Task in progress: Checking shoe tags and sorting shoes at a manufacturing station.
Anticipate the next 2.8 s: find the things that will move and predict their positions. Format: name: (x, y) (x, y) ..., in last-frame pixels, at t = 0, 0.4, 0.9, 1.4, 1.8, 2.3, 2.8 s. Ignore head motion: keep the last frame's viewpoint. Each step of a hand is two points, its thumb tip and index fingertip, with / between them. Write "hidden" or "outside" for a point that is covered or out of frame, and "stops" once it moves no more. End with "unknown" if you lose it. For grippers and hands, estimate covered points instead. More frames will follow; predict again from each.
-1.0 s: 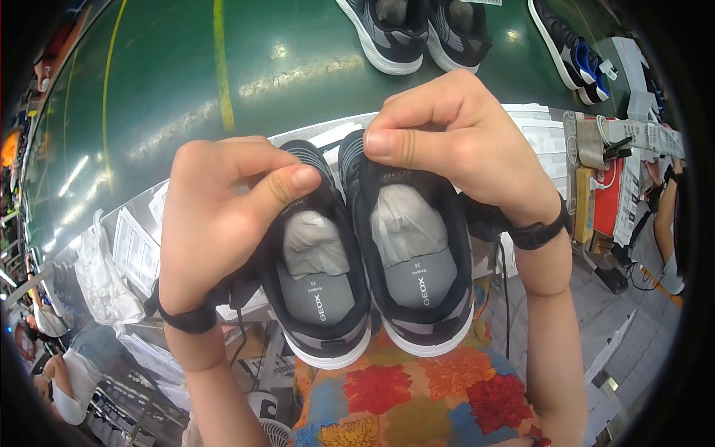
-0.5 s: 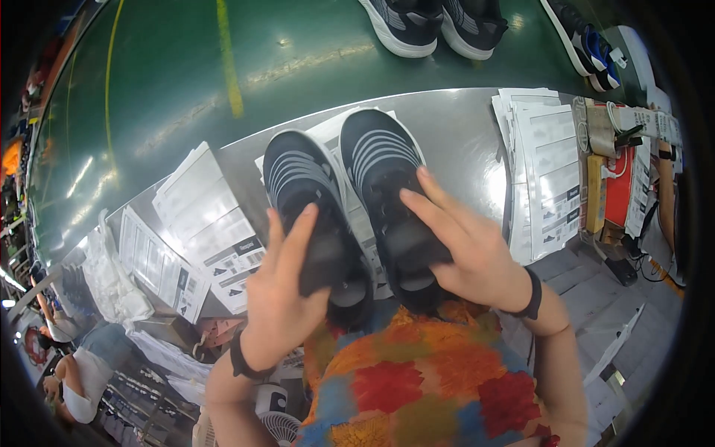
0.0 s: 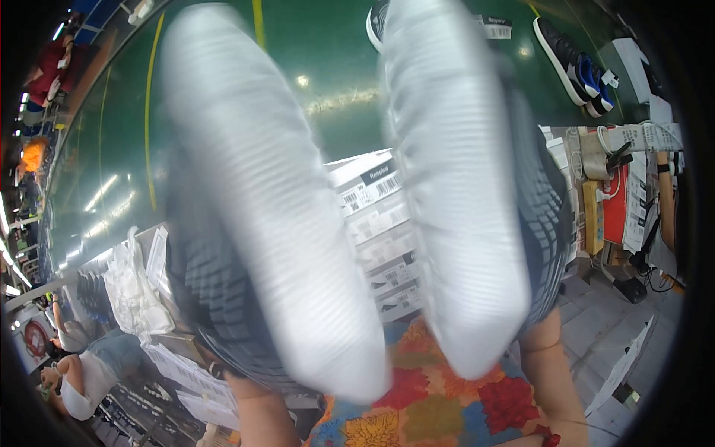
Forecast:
black sneaker with white sole: (268, 212) (285, 210) (294, 93) (309, 85) stops
black sneaker with white sole: (469, 190) (453, 171) (378, 59) stops
white shoe label sticker: hidden hidden (607, 260) (607, 260) (598, 262) (351, 22) (400, 15)
left hand: (285, 282)/(240, 196) (278, 207)/(279, 174) (296, 94)/(280, 55) (510, 247)/(526, 194) (509, 251)/(523, 198) (293, 356)/(291, 351) (264, 336)/(247, 320)
right hand: (509, 215)/(494, 156) (447, 200)/(414, 180) (440, 188)/(438, 158) (549, 228)/(556, 218) (613, 267)/(618, 264) (373, 6)/(382, 8) (410, 7)/(428, 9)

